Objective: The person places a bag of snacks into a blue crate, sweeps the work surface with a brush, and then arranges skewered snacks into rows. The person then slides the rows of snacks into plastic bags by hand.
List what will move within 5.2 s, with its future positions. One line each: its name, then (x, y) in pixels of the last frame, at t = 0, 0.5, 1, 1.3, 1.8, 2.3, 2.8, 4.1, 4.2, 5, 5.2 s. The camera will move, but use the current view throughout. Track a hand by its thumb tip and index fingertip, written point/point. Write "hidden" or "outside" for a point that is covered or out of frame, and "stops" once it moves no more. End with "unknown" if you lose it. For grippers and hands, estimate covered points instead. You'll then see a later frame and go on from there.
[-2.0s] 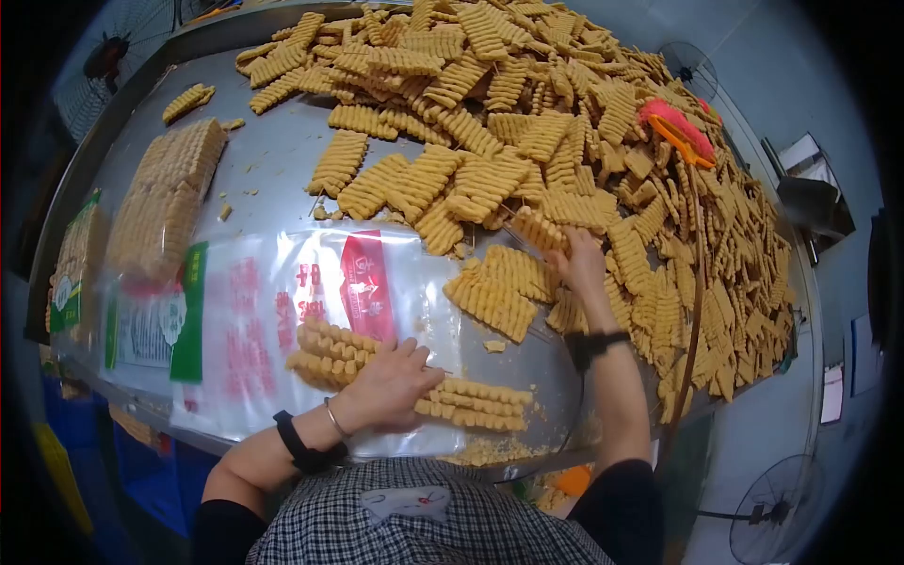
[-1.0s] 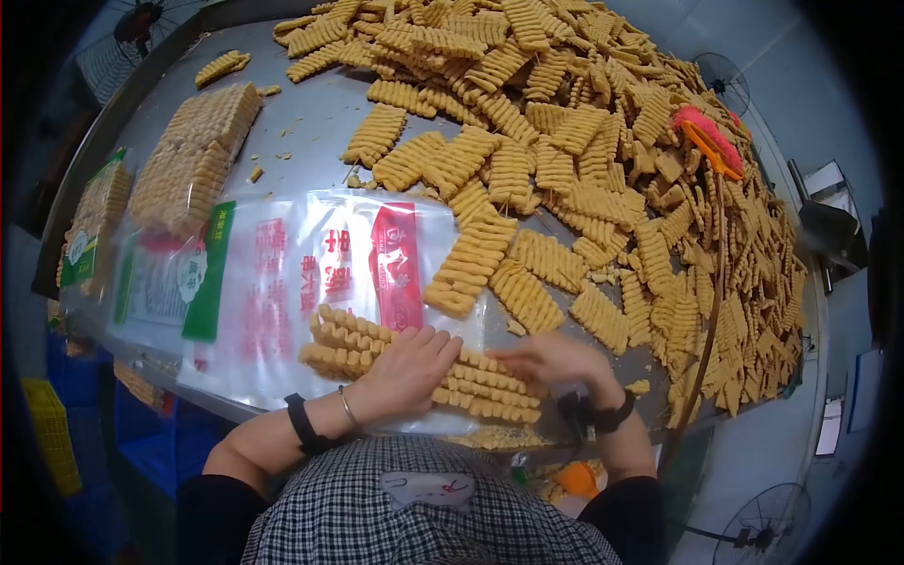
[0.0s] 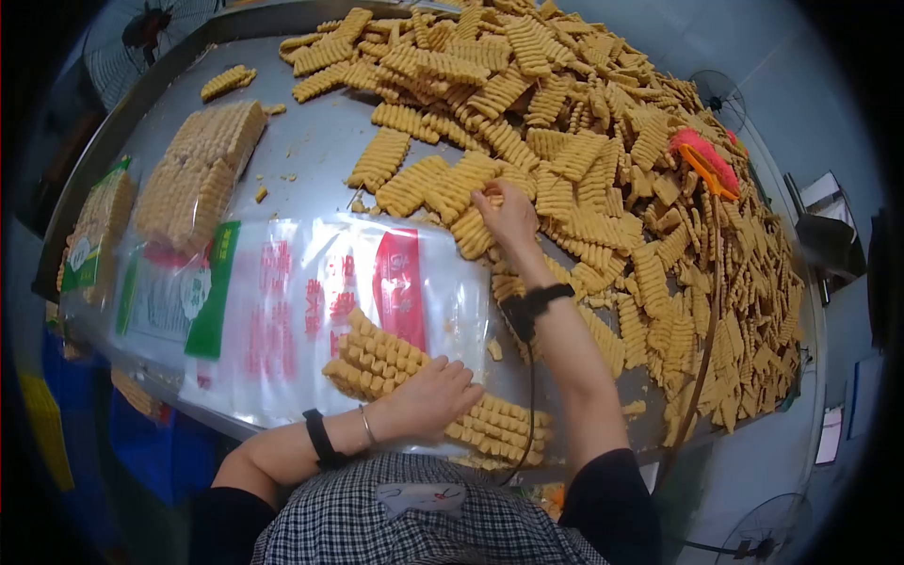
stack of skewered ridged snacks: (435, 397) (439, 369) (446, 378) (440, 381) (444, 377) (432, 366) (551, 322) (626, 419) (620, 430) (472, 280) (441, 262)
clear plastic bag with red print: (339, 319) (339, 319) (339, 319) (339, 319) (339, 319) (339, 319) (333, 328) (415, 324) (422, 325) (440, 303) (415, 224)
ridged snack on a skewer: hidden (512, 212) (512, 212) (506, 208) (484, 247) hidden hidden hidden hidden hidden hidden
left hand: (447, 422)/(471, 392) (448, 398)/(468, 368) (449, 416)/(496, 362) (447, 414)/(491, 367) (448, 409)/(492, 367) (453, 393)/(487, 335) (434, 333)/(418, 285) (538, 394)/(536, 355) (533, 383)/(534, 348) (566, 416)/(569, 406) (379, 330)/(385, 324)
right hand: (469, 214)/(484, 198) (593, 252)/(582, 240) (498, 352)/(503, 344) (511, 226)/(530, 199) (520, 280)/(524, 276) (458, 429)/(463, 345) (543, 365)/(567, 312) (637, 462)/(629, 409) (634, 467)/(621, 418) (475, 322)/(489, 277) (437, 286)/(447, 235)

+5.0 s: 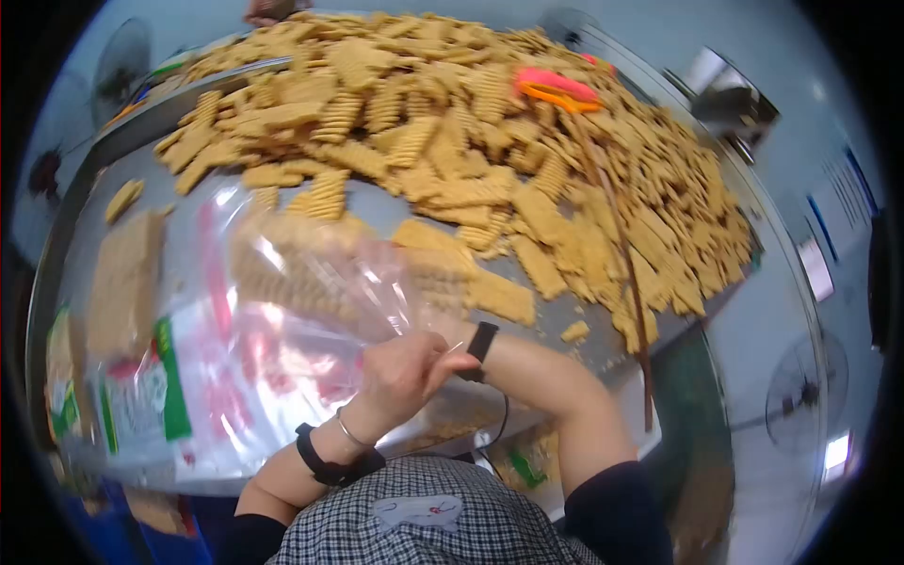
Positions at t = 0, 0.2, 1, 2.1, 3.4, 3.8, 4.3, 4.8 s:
stack of skewered ridged snacks: (346, 278) (309, 273) (156, 411) (161, 397) stops
clear plastic bag with red print: (318, 304) (281, 251) (162, 426) (173, 403) stops
stack of skewered ridged snacks: hidden hidden hidden hidden (377, 186) (369, 260) (288, 344) (365, 387)
left hand: (439, 348)/(434, 337) (277, 342)/(276, 333) (182, 449)/(178, 453) (332, 309)/(330, 287) (375, 185)/(377, 189) (368, 244)/(365, 232) (270, 322)/(261, 301) (378, 400)/(386, 384)
right hand: (360, 310)/(351, 268) (306, 290)/(302, 248) (159, 424)/(138, 395) (412, 144)/(425, 156) (446, 139)/(454, 122) (530, 145)/(526, 121) (531, 301)/(525, 269) (443, 401)/(447, 385)

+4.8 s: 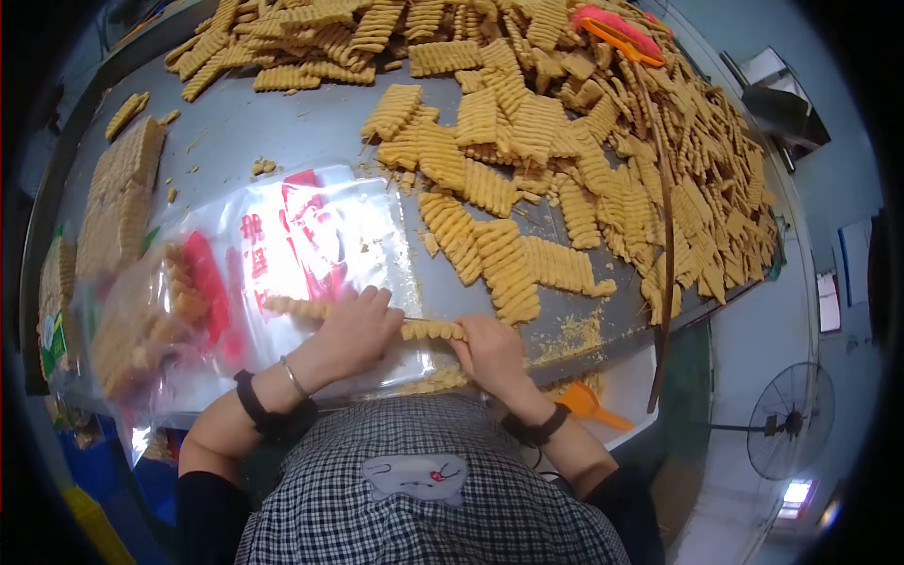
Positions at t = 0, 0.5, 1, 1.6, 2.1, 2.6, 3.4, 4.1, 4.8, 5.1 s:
stack of skewered ridged snacks: (367, 319) (386, 315) (382, 329) (384, 311) (411, 324) (389, 286) (400, 305) (391, 311) (384, 303) (369, 291)
ridged snack on a skewer: (507, 271) (516, 235) (463, 219) (462, 299) hidden hidden hidden hidden hidden hidden
left hand: (380, 336)/(392, 319) (385, 324)/(384, 317) (388, 327)/(400, 298) (388, 321)/(391, 306) (422, 337)/(436, 319) (386, 298)/(395, 283) (404, 314)/(416, 291) (409, 328)/(415, 306) (396, 323)/(403, 301) (381, 308)/(385, 293)
right hand: (454, 346)/(462, 328) (516, 261)/(519, 222) (491, 240)/(500, 233) (488, 116)/(484, 96) (353, 252)/(347, 240) (539, 138)/(523, 114) (548, 146)/(552, 126) (388, 171)/(400, 144) (469, 132)/(444, 110) (496, 97)/(499, 85)

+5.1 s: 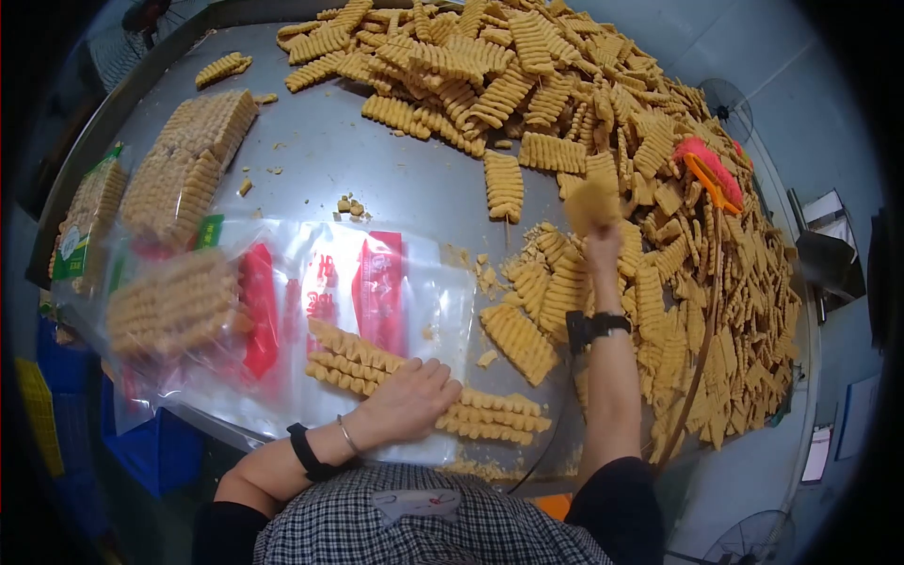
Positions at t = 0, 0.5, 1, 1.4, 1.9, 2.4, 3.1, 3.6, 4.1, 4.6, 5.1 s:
stack of skewered ridged snacks: (428, 387) (434, 394) (436, 401) (435, 400) (434, 398) (444, 399) (442, 402) (451, 403) (450, 399) (440, 391) (429, 382)
ridged snack on a skewer: (503, 186) (503, 186) (503, 186) (503, 186) (503, 186) (503, 186) (533, 191) hidden hidden hidden hidden
ridged snack on a skewer: hidden (574, 268) (574, 268) (567, 262) (485, 340) (424, 310) hidden hidden hidden hidden hidden
ridged snack on a skewer: hidden hidden hidden hidden (607, 224) (607, 224) (607, 224) (607, 224) (604, 217) (427, 326) hidden
left hand: (434, 406)/(443, 394) (437, 409)/(448, 399) (441, 410)/(476, 378) (439, 413)/(475, 384) (430, 411)/(462, 381) (439, 421)/(473, 395) (443, 429)/(473, 403) (447, 431)/(491, 380) (445, 426)/(484, 385) (441, 427)/(481, 386) (449, 412)/(481, 356)
right hand: (594, 224)/(600, 211) (734, 304)/(737, 291) (511, 384)/(514, 367) (583, 279)/(591, 253) (524, 340)/(518, 318) (480, 327)/(469, 321) (525, 205)/(532, 193) (492, 394)/(499, 386) (609, 236)/(622, 228) (464, 349)/(460, 327) (459, 441)/(464, 363)

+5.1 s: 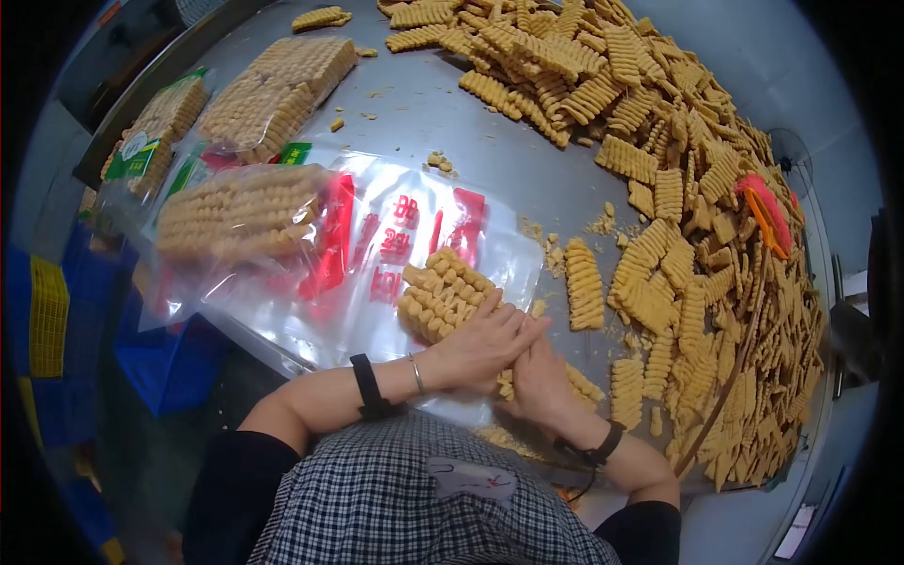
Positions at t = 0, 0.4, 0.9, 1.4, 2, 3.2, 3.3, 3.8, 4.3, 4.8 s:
stack of skewered ridged snacks: (240, 212) (240, 212) (241, 265) (207, 232) (485, 179) hidden hidden (550, 265) (494, 276) (494, 298)
clear plastic bag with red print: (249, 233) (249, 233) (217, 240) (203, 249) (537, 189) (593, 283) (591, 283) (583, 303) (537, 300) (533, 310)
stack of skewered ridged snacks: (487, 336) (488, 314) (310, 371) (328, 366) (568, 211) (626, 305) (622, 304) (630, 315) (599, 303) (607, 306)
left hand: (501, 369)/(546, 317) (377, 270)/(364, 217) (146, 206)/(160, 207) (248, 264)/(230, 260) (605, 469)/(608, 458) (555, 471)/(567, 465) (562, 473)/(576, 470) (585, 463)/(591, 457) (618, 307)/(619, 271) (557, 211)/(531, 193)
right hand: (499, 404)/(524, 325) (510, 380)/(549, 291) (444, 426)/(405, 299) (363, 395)/(354, 282) (512, 368)/(518, 321) (564, 288)/(554, 270) (588, 284)/(575, 270) (547, 276)/(603, 244) (499, 309)/(516, 270) (576, 368)/(585, 349)

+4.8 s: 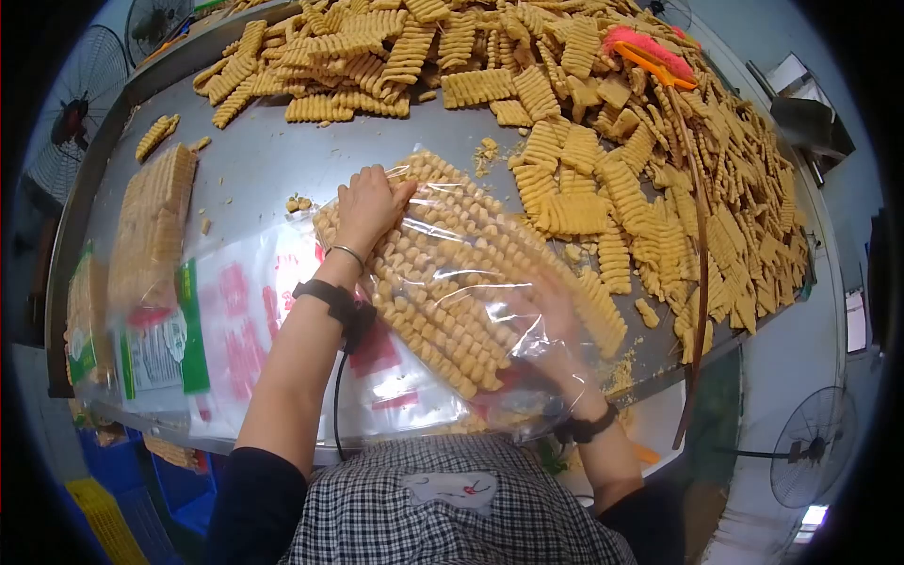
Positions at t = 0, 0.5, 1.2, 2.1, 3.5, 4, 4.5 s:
stack of skewered ridged snacks: (410, 294) (416, 298) (403, 296) (62, 235) (116, 224) stops
clear plastic bag with red print: (455, 282) (457, 285) (439, 282) (70, 216) (138, 225) stops
stack of skewered ridged snacks: (494, 251) (495, 254) (472, 251) (99, 178) (161, 212) stops
left hand: (413, 184)/(383, 182) (415, 193)/(399, 167) (432, 357)/(425, 350) (64, 317)/(48, 265) (97, 276)/(79, 248) (334, 168)/(325, 123) (447, 125)/(444, 93)
right hand: (508, 323)/(505, 300) (515, 332)/(519, 312) (515, 263)/(519, 251) (100, 237)/(110, 188) (371, 148)/(350, 104) (577, 234)/(586, 176) (556, 308)/(554, 268)

